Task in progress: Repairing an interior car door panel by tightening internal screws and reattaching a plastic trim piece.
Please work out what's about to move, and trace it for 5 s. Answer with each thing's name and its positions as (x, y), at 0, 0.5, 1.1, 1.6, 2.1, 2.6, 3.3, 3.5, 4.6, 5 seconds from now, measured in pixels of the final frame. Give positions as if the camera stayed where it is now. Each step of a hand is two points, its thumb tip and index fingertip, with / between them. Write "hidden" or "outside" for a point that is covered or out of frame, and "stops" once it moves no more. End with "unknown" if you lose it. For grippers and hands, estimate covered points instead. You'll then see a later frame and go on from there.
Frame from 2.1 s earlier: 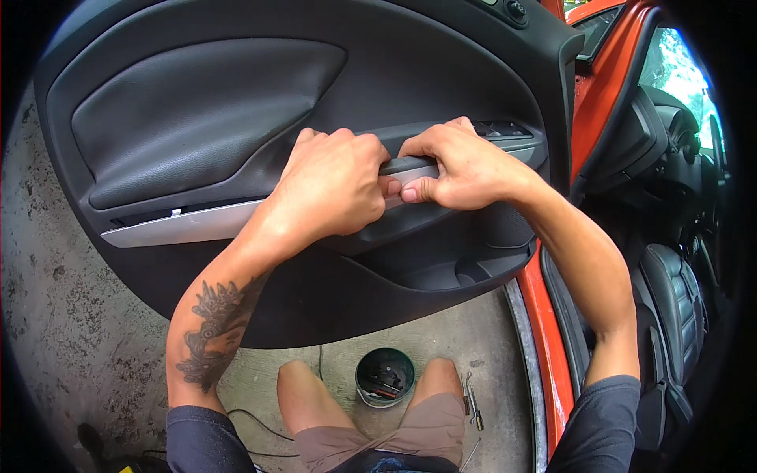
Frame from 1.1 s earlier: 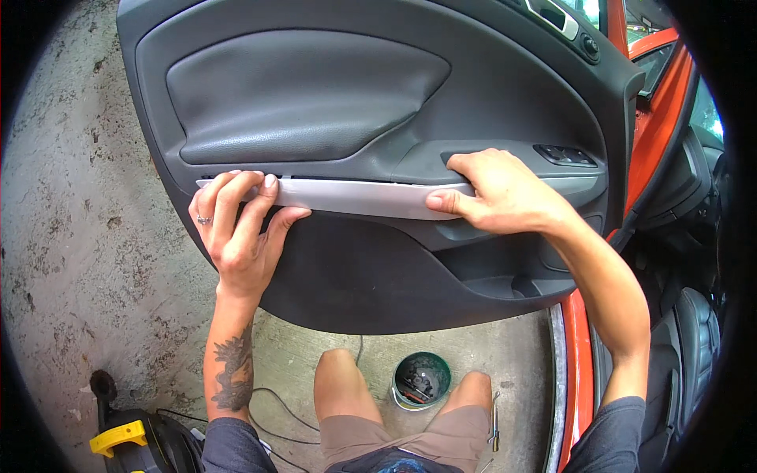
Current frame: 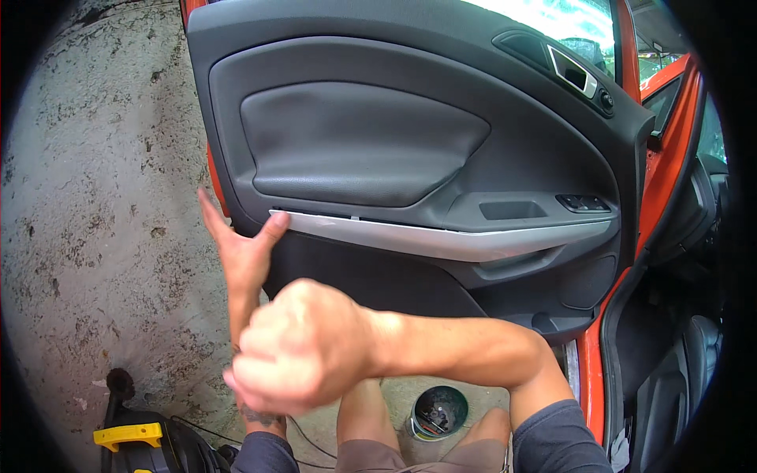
long silver plastic trim strip: (438, 244) (435, 241) (413, 239) (436, 243) (410, 189) (408, 213) (414, 220) (413, 238) (445, 212) (448, 214)
orange car door with dark gray interior panel: (420, 192) (420, 192) (406, 188) (411, 170) (385, 152) (393, 148) (390, 166) (387, 177) (392, 164) (380, 162)
left hand: (286, 214)/(202, 191) (285, 211)/(233, 182) (210, 214)/(233, 210) (239, 218)/(242, 212) (242, 213)/(250, 209) (243, 218)/(244, 213) (240, 220)/(240, 211) stops
right hand: (237, 373)/(282, 369) (290, 304)/(303, 296) (204, 338)/(222, 326) (312, 238)/(290, 216) (318, 218)/(300, 199) (303, 208)/(289, 204) (313, 209)/(288, 154) (312, 219)/(299, 168) (304, 228)/(311, 207) (302, 226)/(305, 203)

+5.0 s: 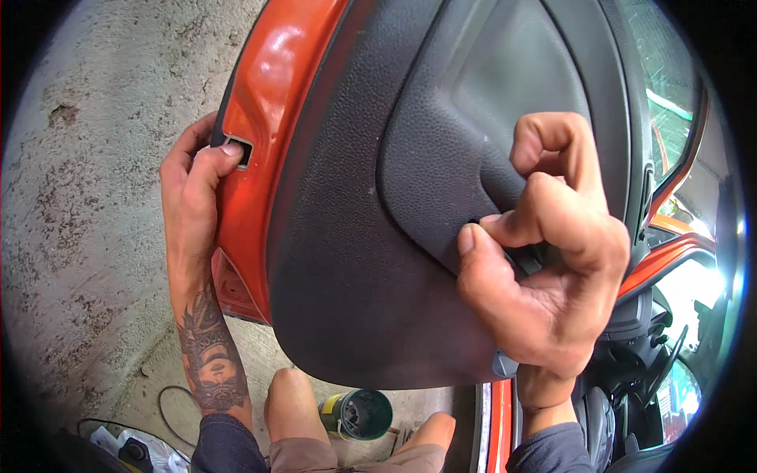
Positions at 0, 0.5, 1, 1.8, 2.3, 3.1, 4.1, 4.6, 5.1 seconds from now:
long silver plastic trim strip: (520, 267) (496, 285) stops
orange car door with dark gray interior panel: (503, 183) (503, 202) (473, 216) (444, 195) (421, 183) (455, 186) (470, 178) (453, 184) (432, 181)
left hand: (227, 147)/(228, 118) (242, 146)/(238, 118) (214, 153)/(226, 126) (168, 133)/(191, 128) (141, 127)/(171, 119) (167, 120)/(195, 123) (201, 123)/(223, 122) (198, 196)/(214, 173) (152, 247)/(168, 216)
right hand: (484, 270)/(519, 244) (453, 236)/(513, 169) (334, 329)/(404, 352) (507, 339)/(512, 357) (569, 375)/(553, 383) (550, 287)/(555, 288) (455, 406)/(473, 378) (398, 376)/(435, 376) (585, 375)/(578, 377)

